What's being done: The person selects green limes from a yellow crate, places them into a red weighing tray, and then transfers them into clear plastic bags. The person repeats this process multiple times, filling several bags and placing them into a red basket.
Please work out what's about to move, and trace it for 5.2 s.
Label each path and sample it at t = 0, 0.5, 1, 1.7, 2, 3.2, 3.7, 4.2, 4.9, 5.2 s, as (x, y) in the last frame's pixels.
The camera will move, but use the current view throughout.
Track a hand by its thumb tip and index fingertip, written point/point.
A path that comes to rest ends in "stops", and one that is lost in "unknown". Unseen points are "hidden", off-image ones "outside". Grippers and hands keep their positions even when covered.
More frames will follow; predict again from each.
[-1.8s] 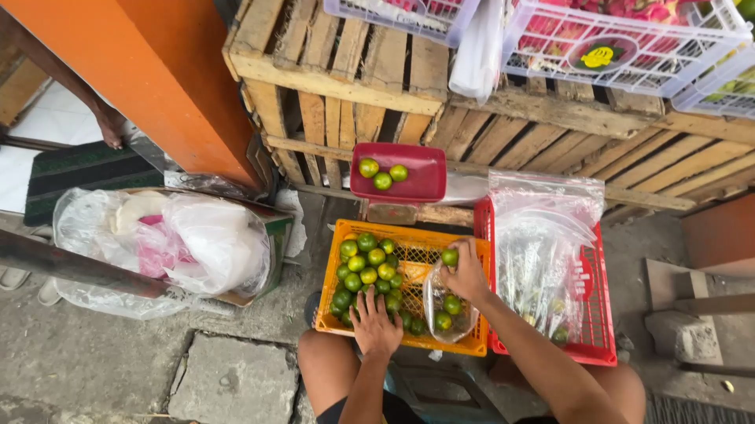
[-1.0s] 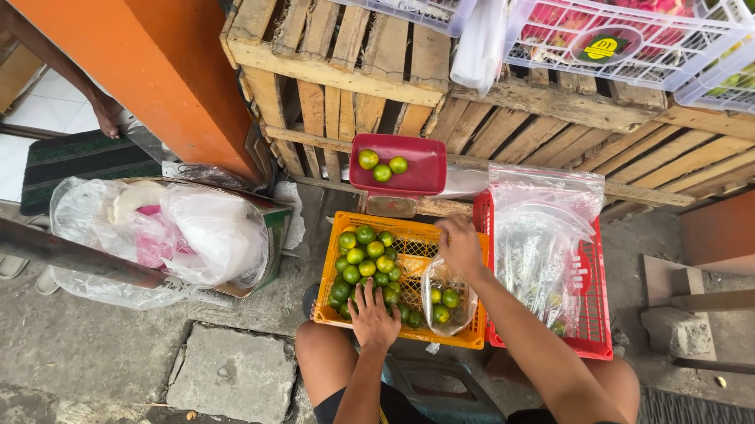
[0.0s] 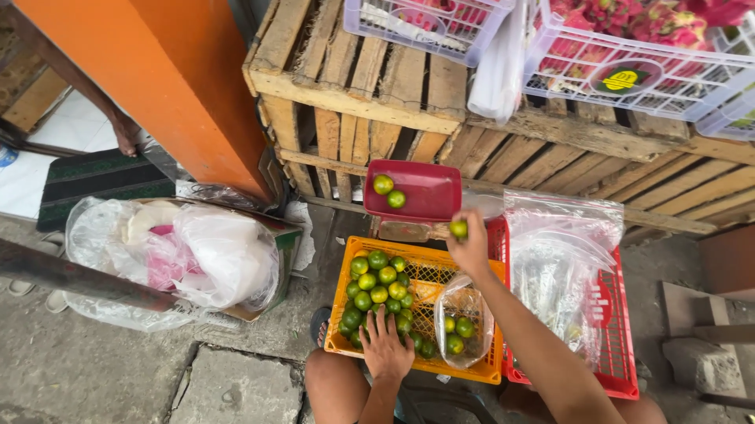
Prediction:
green lime: (459, 228) (458, 321) (453, 307) stops
green lime: (396, 199) (396, 199) (396, 199) (396, 196) (432, 200) (470, 305) stops
green lime: (382, 185) (382, 185) (382, 185) (382, 185) (382, 185) (382, 185) (393, 202) (443, 229) (464, 291) (461, 293)
right hand: (452, 232)/(453, 221) (462, 329)/(448, 312) (462, 296)/(451, 291) (387, 205)/(402, 194) (422, 208)/(428, 192) (461, 258)/(450, 256) (386, 201)/(389, 191) (448, 221)/(442, 216) (470, 321)/(453, 300) (466, 351)/(456, 340)

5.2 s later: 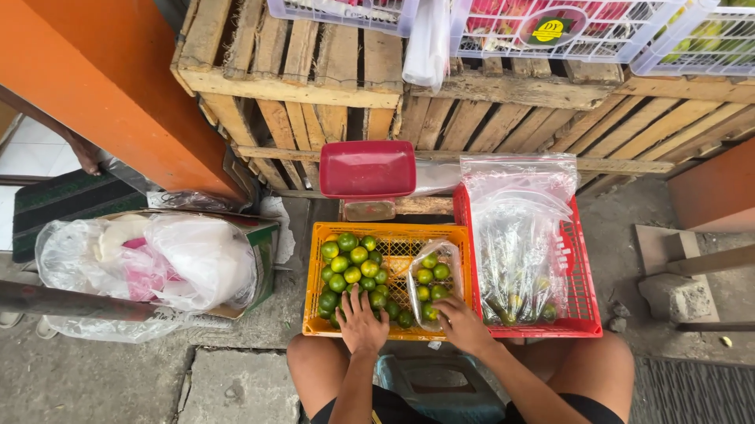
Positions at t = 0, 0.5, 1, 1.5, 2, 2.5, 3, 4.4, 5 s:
clear plastic zip bag: (434, 283) (437, 287) (437, 285) (426, 280) (425, 294) (424, 291) (437, 297) (435, 304) (453, 302)
left hand: (382, 310)/(364, 293) (383, 311)/(365, 296) (431, 328)/(406, 306) (407, 303)/(391, 302) (410, 315)/(399, 314) (371, 302)/(372, 293) (399, 303)/(396, 296) (378, 311)/(373, 310) (424, 321)/(418, 312)
right hand: (439, 316)/(430, 307) (455, 330)/(446, 326) (453, 325)/(444, 321) (443, 262)/(430, 242) (447, 272)/(449, 271) (463, 276)/(461, 272) (467, 296)/(472, 292) (496, 301)/(494, 288) (479, 311)/(480, 305)

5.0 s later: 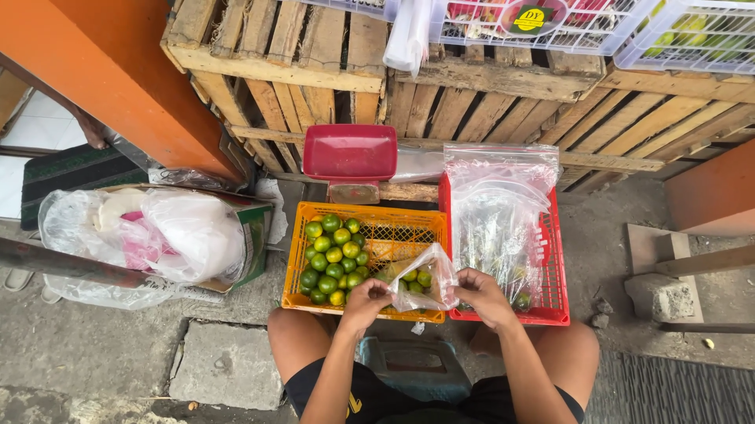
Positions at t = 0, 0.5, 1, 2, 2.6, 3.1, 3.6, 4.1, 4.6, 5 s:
left hand: (394, 297)/(390, 289) (362, 278)/(361, 272) (381, 291)/(380, 286) (357, 287)/(353, 287) (350, 272)/(356, 271) (359, 281)/(367, 264) (360, 277)/(360, 268) (337, 275)/(337, 271) (329, 276)/(328, 269) (338, 274)/(334, 267)
right hand: (446, 290)/(448, 284) (476, 275)/(470, 265) (467, 280)/(471, 274) (483, 279)/(489, 275) (484, 270)/(487, 267) (480, 272)/(474, 263) (474, 276)/(468, 265) (477, 279)/(471, 269) (488, 273)/(484, 265) (488, 273)/(485, 265)

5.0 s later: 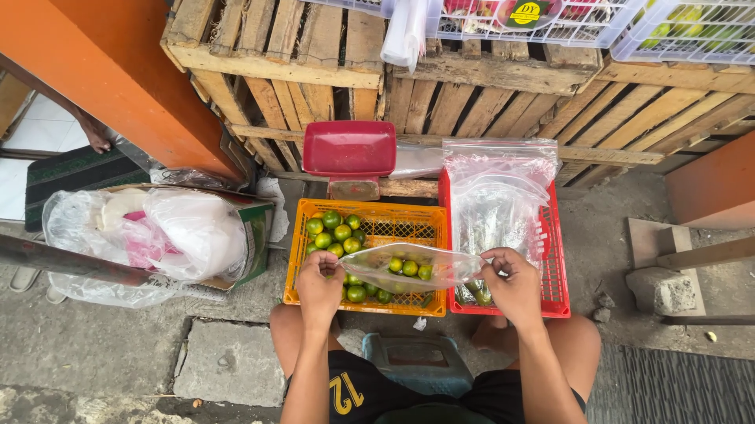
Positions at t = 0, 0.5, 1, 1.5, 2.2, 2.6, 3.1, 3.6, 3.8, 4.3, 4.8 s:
clear plastic zip bag: (409, 267) (413, 267) (412, 269) (409, 265) (508, 252) (551, 270) (535, 278) (524, 235) (519, 185) (515, 168) (513, 164)
left hand: (338, 269)/(335, 262) (336, 260)/(338, 255) (345, 255)/(352, 253) (356, 257)/(359, 250) (422, 234)/(430, 225) (493, 240)/(489, 234) (487, 267)/(476, 246) (482, 216)/(480, 223) (479, 168)/(477, 172) (516, 231)/(527, 218) (484, 220)/(505, 196)
right hand: (487, 266)/(484, 258) (496, 261)/(490, 252) (490, 254)/(489, 246) (468, 256)/(470, 232) (608, 230)/(607, 228) (657, 252)/(651, 253) (582, 282)/(591, 263) (578, 225)/(579, 220) (571, 172)/(572, 170) (560, 156)/(564, 156) (517, 227)/(537, 212)

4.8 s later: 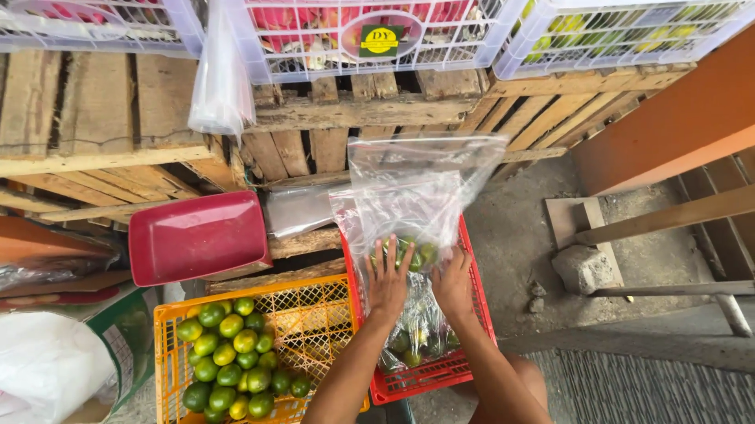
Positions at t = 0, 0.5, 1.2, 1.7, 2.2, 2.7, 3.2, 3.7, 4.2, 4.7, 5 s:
left hand: (395, 276)/(413, 244) (398, 279)/(409, 248) (412, 266)/(408, 234) (402, 282)/(413, 248) (364, 343)/(364, 314) (315, 383)/(296, 362) (309, 386)/(298, 371) (305, 384)/(297, 370) (314, 389)/(299, 372) (211, 379)/(186, 361) (203, 372)/(165, 360)
right hand: (435, 270)/(452, 249) (438, 269)/(437, 265) (414, 262)/(425, 245) (413, 271)/(430, 241) (371, 350)/(377, 321) (355, 382)/(351, 344) (357, 388)/(351, 355) (355, 398)/(348, 361) (363, 385)/(352, 343) (367, 377)/(354, 343) (369, 377)/(354, 345)

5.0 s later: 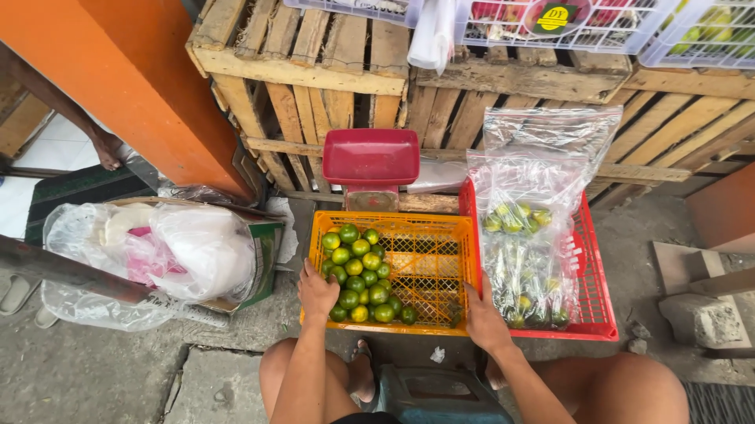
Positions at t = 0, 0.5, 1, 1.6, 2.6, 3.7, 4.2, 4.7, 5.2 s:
green lime: hidden hidden hidden hidden (394, 217) (357, 173) (357, 173) hidden hidden
green lime: hidden hidden hidden hidden (385, 310) (390, 310) (391, 268) (378, 160) (379, 155)
left hand: (332, 274)/(305, 258) (337, 284)/(320, 259) (389, 294)/(388, 279) (391, 307)/(388, 289) (362, 259)/(362, 252) (362, 270)/(359, 258) stops
right hand: (473, 318)/(464, 284) (472, 312)/(465, 289) (468, 313)/(465, 291) (460, 314)/(464, 292) (389, 211)/(387, 208) (386, 309)/(390, 300) (391, 275)/(391, 265) (381, 170)/(375, 151) (387, 163)/(382, 147)

